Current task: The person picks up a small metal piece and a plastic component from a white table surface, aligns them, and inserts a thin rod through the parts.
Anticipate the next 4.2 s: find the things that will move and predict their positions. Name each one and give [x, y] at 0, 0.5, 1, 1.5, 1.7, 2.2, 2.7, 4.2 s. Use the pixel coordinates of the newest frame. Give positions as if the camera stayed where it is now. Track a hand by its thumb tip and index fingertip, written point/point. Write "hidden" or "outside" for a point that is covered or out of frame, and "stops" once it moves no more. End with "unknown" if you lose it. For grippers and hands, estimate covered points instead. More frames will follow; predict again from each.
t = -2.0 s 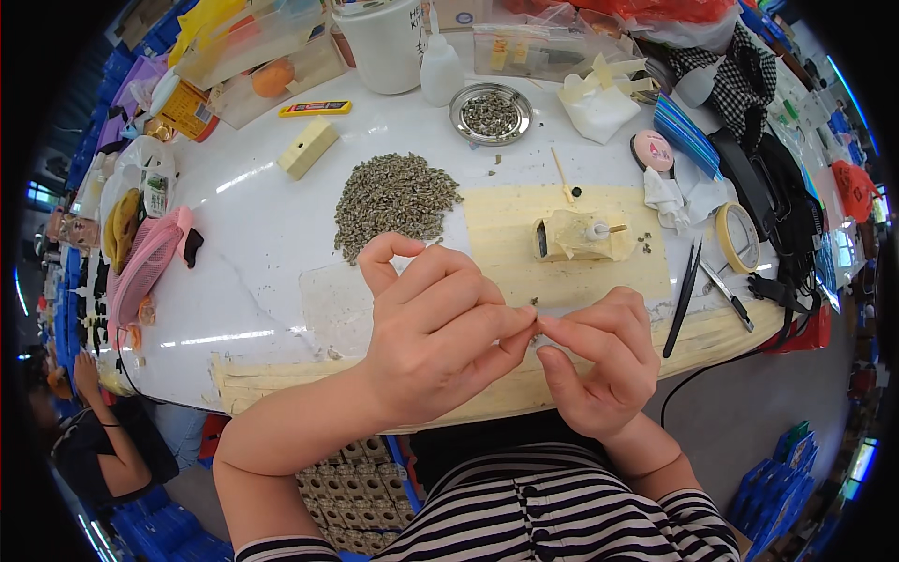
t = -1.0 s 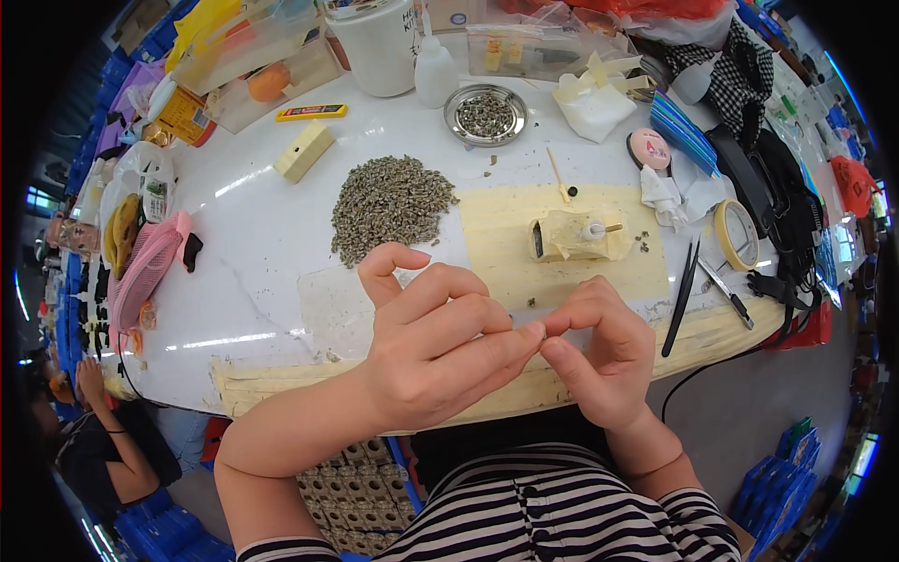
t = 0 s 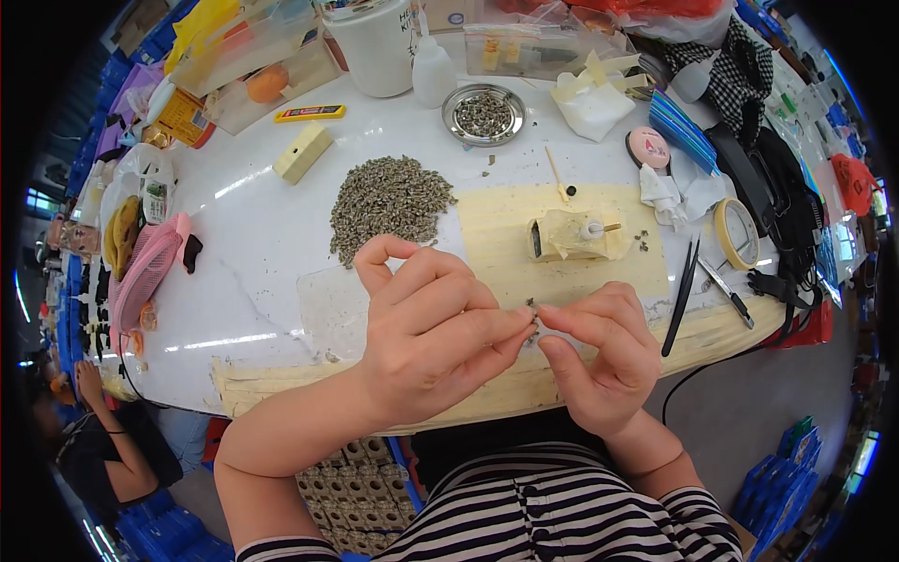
small metal piece: [535, 316] [546, 334] [534, 323] [532, 320] [539, 327] [533, 324] [546, 334] hidden
left hand: [508, 326]/[519, 319] [503, 345]/[536, 328] [508, 333]/[520, 321] [505, 324]/[515, 318] [510, 333]/[522, 323] [508, 333]/[520, 322] [513, 349]/[530, 331] [451, 302]/[451, 294]
right hand: [529, 344]/[540, 313] [527, 345]/[529, 324] [525, 347]/[541, 318] [527, 349]/[534, 315] [534, 346]/[540, 313] [531, 345]/[540, 321] [531, 345]/[534, 316] [565, 327]/[562, 317]

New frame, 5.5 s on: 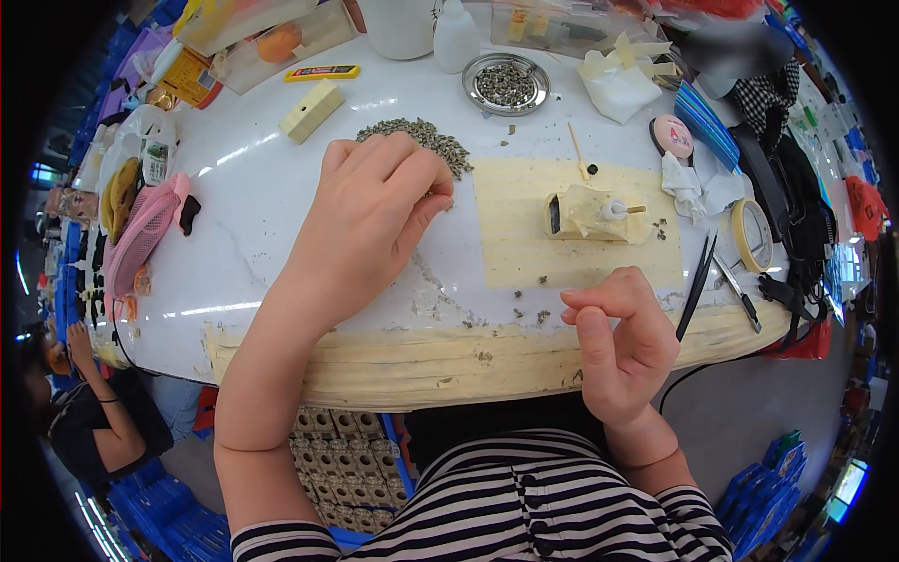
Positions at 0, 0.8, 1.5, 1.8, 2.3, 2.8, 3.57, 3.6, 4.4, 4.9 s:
left hand: [438, 203]/[434, 197] [527, 309]/[513, 281] [530, 312]/[543, 298] [526, 314]/[539, 294] [526, 309]/[536, 296] [523, 305]/[532, 290] [527, 313]/[529, 304] [527, 313]/[529, 304] [514, 292]/[529, 279] [517, 296]/[531, 279]
right hand: [568, 313]/[566, 304] [542, 312]/[552, 295] [550, 313]/[561, 297] [552, 310]/[562, 301] [555, 307]/[567, 302] [550, 309]/[563, 293] [545, 312]/[553, 296] [545, 312]/[553, 296] [547, 308]/[554, 287] [549, 309]/[555, 285]

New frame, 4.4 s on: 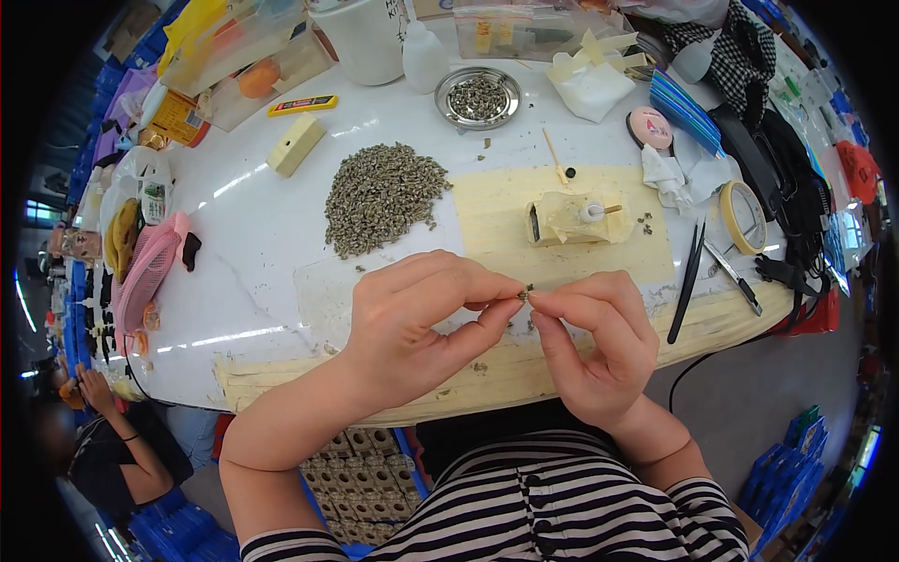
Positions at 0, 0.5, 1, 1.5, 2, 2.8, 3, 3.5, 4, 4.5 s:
thin needle rod with tan handle: [612, 209] [612, 209] [612, 209] [612, 209] [612, 209] [619, 210] [641, 257] [587, 289] [584, 290] [656, 248]
left hand: [500, 302]/[512, 289] [503, 306]/[514, 289] [504, 325]/[512, 309] [508, 315]/[514, 299] [504, 304]/[513, 291] [494, 291]/[503, 281] [496, 294]/[505, 283] [503, 301]/[512, 289] stops
right hand: [535, 314]/[536, 295] [537, 315]/[537, 293] [532, 316]/[537, 296] [536, 314]/[540, 297] [549, 312]/[556, 293] [626, 217]/[638, 212] [632, 250]/[642, 243] [599, 288]/[591, 268] [588, 288]/[586, 272] [661, 245]/[657, 234]

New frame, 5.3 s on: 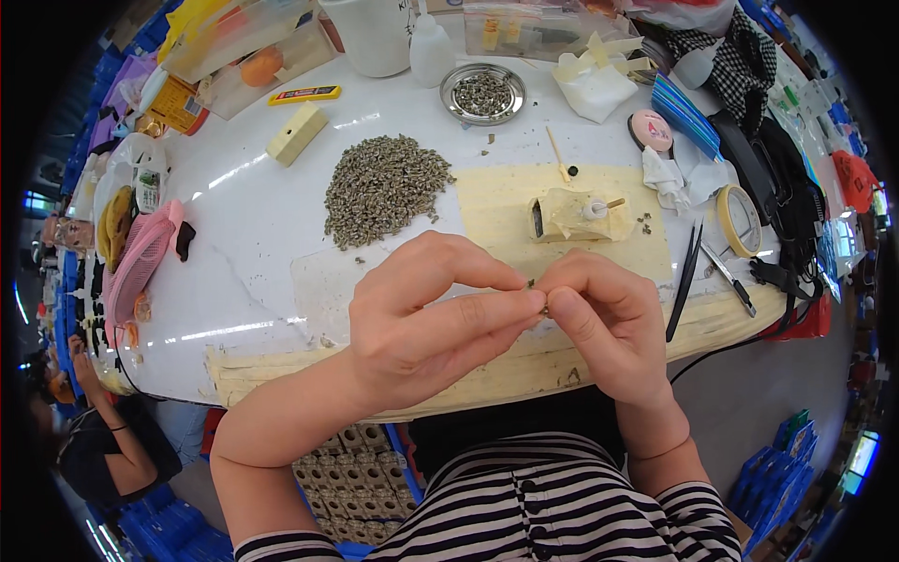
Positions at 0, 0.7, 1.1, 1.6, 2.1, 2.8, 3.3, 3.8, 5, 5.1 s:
small metal piece: [545, 308] [545, 292] [558, 304] [544, 294] [553, 305] [551, 306] [556, 310] [549, 304] [531, 292] [530, 289]
left hand: [511, 316]/[535, 297] [515, 306]/[527, 283] [521, 325]/[544, 302] [518, 308]/[523, 292] [518, 320]/[527, 304] [520, 319]/[528, 301] [520, 325]/[532, 307] [518, 316]/[527, 300] [504, 300]/[519, 283] [502, 300]/[517, 282]
right hand: [541, 305]/[533, 305] [538, 301]/[540, 284] [542, 317]/[545, 305] [538, 311]/[548, 292] [546, 311]/[552, 298] [545, 310]/[554, 298] [543, 313]/[546, 297] [547, 307]/[553, 297] [548, 303]/[545, 285] [545, 301]/[542, 283]

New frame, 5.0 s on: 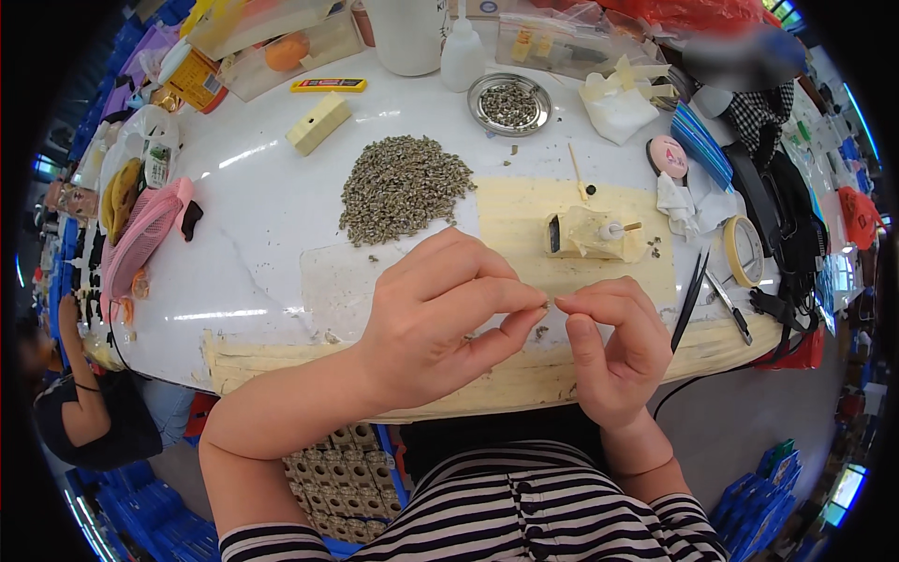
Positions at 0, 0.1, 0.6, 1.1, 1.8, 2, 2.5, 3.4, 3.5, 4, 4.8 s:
small metal piece: [545, 305] [544, 302] [537, 308] [535, 297] [541, 304] [541, 306] [542, 306] [542, 304] [541, 304] [548, 327] [549, 314]
thin needle rod with tan handle: [632, 226] [632, 226] [632, 226] [628, 226] [630, 297] [612, 297] [610, 298] [650, 233] [633, 232] stops
left hand: [517, 311]/[535, 295] [515, 310]/[533, 295] [513, 311]/[532, 298] [508, 299]/[526, 287] [517, 310]/[531, 294] [522, 315]/[529, 300] [515, 311]/[533, 296] [514, 306]/[536, 294] [514, 306]/[537, 295] [521, 324]/[547, 313] [514, 320]/[544, 307]
right hand: [559, 317]/[559, 300] [556, 315]/[555, 297] [603, 293]/[610, 276] [634, 231]/[645, 227] [640, 297]/[635, 276] [628, 298]/[618, 276] [620, 300]/[615, 280] [655, 230]/[665, 227] [642, 230]/[655, 218] [541, 332]/[552, 317] [548, 323]/[548, 309]

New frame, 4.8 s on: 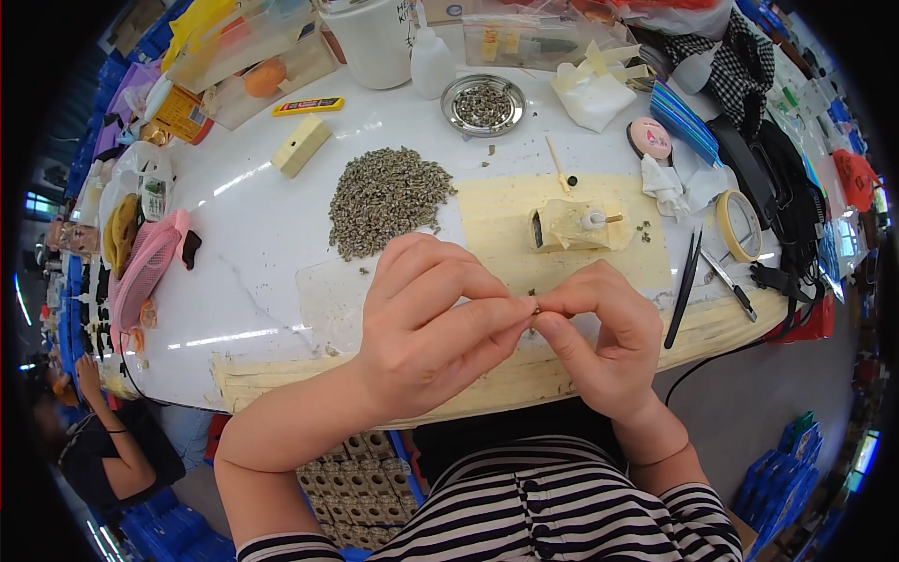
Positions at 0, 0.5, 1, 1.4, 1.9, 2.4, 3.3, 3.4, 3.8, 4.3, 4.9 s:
small metal piece: [537, 309] [536, 317] [534, 314] [540, 324] [529, 312] [547, 329] [546, 329] [542, 321] [538, 319] stops
left hand: [504, 318]/[528, 303] [503, 322]/[524, 313] [500, 316]/[517, 307] [507, 324]/[524, 316] [499, 315]/[513, 306] [509, 334]/[526, 325] [513, 332]/[527, 324] [508, 330]/[524, 320] [506, 326]/[521, 316] stops
right hand: [537, 318]/[535, 304] [532, 327]/[541, 306] [529, 327]/[539, 299] [538, 318]/[532, 318] [530, 333]/[533, 308] [540, 328]/[537, 313] [537, 333]/[538, 321] [538, 329]/[546, 314] [537, 327]/[545, 304] [540, 334]/[551, 317] [533, 337]/[538, 313]

